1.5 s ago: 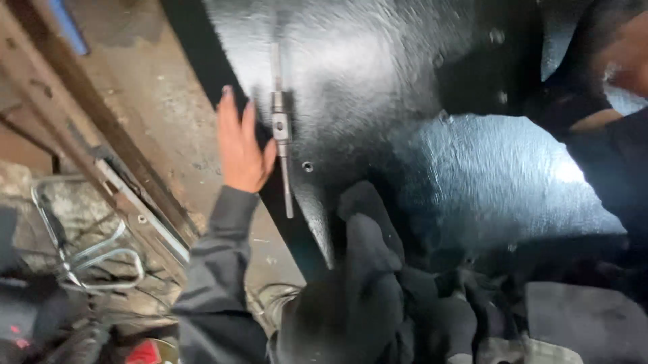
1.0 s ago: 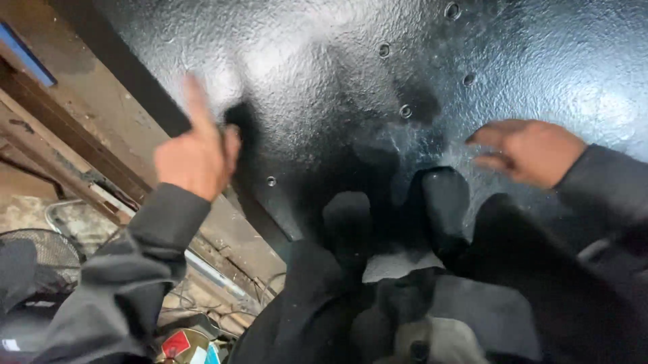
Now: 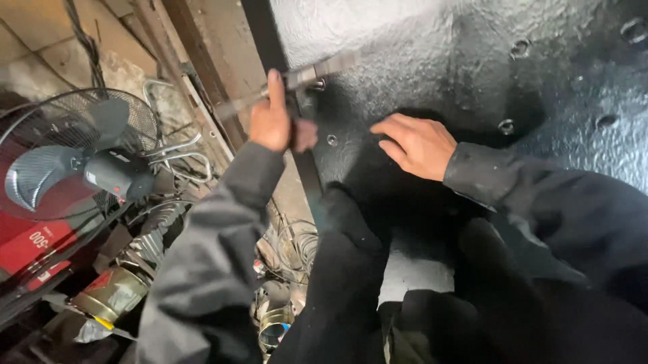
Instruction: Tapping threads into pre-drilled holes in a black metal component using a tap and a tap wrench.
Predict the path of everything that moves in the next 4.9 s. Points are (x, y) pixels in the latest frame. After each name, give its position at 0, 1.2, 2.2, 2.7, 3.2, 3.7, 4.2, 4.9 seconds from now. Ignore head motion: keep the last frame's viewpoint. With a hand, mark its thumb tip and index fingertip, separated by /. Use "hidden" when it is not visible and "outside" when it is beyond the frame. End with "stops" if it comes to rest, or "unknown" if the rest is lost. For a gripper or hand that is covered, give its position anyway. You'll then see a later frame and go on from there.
steel tap wrench with tap: (302, 77) (277, 54) (487, 240) (473, 274) (521, 242) (498, 230) (571, 204) (524, 197)
left hand: (282, 90)/(274, 107) (270, 85)/(264, 81) (485, 258)/(461, 230) (475, 297)/(458, 267) (518, 260)/(524, 244) (520, 233)/(498, 223) (521, 223)/(517, 221) (445, 203)/(452, 189)
right hand: (382, 143)/(376, 133) (284, 67)/(276, 41) (565, 239)/(543, 241) (517, 275)/(538, 271) (531, 268)/(559, 276) (495, 271)/(523, 277) (541, 218)/(550, 188) (511, 208)/(526, 186)

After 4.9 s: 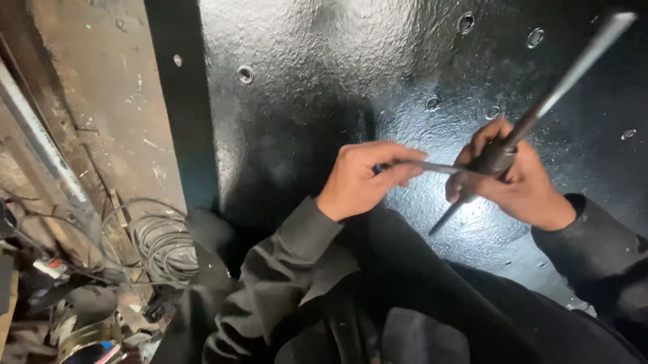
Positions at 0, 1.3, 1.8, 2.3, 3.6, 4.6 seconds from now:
steel tap wrench with tap: (491, 165) (470, 128) (467, 117) (466, 123) (452, 130) (454, 132)
left hand: (411, 169)/(421, 155) (311, 121)/(307, 105) (444, 190)/(431, 165) (438, 197)/(426, 201) (367, 165)/(363, 160) (198, 100)/(170, 81)
right hand: (466, 178)/(487, 156) (461, 121)/(454, 117) (438, 111)/(451, 116) (479, 98)/(498, 48) (545, 75)/(551, 73) (426, 192)/(422, 186)

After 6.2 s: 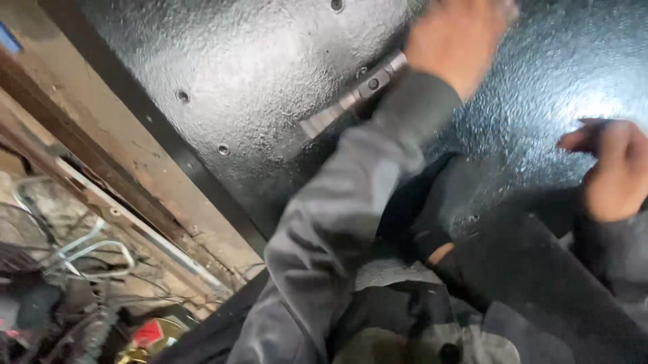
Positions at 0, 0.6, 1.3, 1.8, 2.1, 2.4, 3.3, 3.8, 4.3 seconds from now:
steel tap wrench with tap: (373, 84) (360, 106) (346, 107) (345, 108) (356, 107) (366, 106) (366, 97) (394, 93) (368, 99)
left hand: (511, 10)/(478, 15) (288, 142)/(287, 107) (386, 197)/(387, 168) unknown
right hand: (594, 133)/(564, 138) (444, 29)/(459, 20) (484, 23)/outside (399, 178)/(414, 168) (437, 161)/(444, 158) (375, 152)/(367, 173) (390, 84)/(426, 74) (400, 175)/(395, 168) (385, 43)/(408, 22)

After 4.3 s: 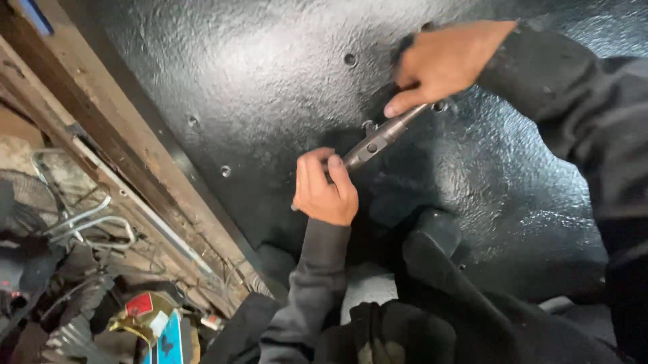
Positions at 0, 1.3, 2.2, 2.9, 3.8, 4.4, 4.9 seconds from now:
steel tap wrench with tap: (372, 147) (388, 148) hidden (385, 154) (378, 164) (373, 166) (370, 165)
left hand: (338, 159)/(332, 155) (428, 215)/(411, 196) (251, 153)/(229, 142) (244, 157)/(222, 146) stops

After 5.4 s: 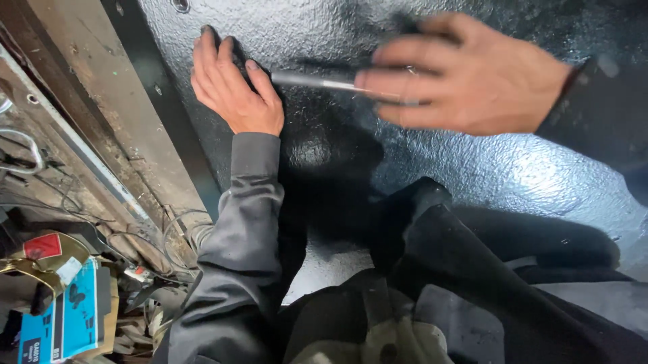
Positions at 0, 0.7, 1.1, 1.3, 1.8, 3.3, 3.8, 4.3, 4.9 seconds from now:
steel tap wrench with tap: (415, 91) (529, 94) (599, 114) (607, 115) (542, 83) (552, 66) (538, 96) (547, 93) (534, 86)
left hand: (250, 62)/(227, 38) (264, 69)/(245, 41) (382, 80)/(369, 20) (198, 34)/(152, 12) (278, 70)/(248, 44) (536, 144)/(531, 143) (519, 141)/(502, 152) (354, 54)/(353, 48) (371, 71)/(370, 58)
right hand: (433, 106)/(401, 104) (520, 122)/(511, 118) (573, 132)/(594, 109) (562, 128)/(599, 88) (525, 94)/(536, 71) (526, 65)/(562, 52) (544, 74)/(535, 68) (539, 97)/(524, 82) (534, 77)/(522, 67)

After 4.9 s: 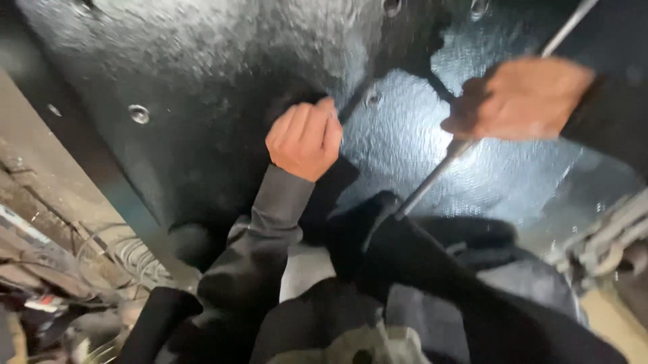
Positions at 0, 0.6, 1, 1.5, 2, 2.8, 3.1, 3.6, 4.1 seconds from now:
steel tap wrench with tap: (476, 127) (485, 127) (490, 115) (487, 121) (492, 118) (489, 133) (487, 127) (494, 109) (486, 141)
left hand: (331, 112)/(330, 100) (327, 111)/(329, 101) (325, 108)/(325, 100) (326, 106)/(327, 99) (389, 147)/(384, 125) (459, 195)/(444, 199) (446, 195)/(433, 193) (278, 110)/(275, 106) (267, 109)/(264, 105)
right hand: (476, 119)/(466, 108) (482, 118)/(455, 115) (494, 82)/(509, 91) (486, 121)/(481, 112) (459, 111)/(474, 111) (498, 141)/(541, 94) (491, 116)/(475, 102) (455, 113)/(481, 121) (486, 173)/(486, 124)

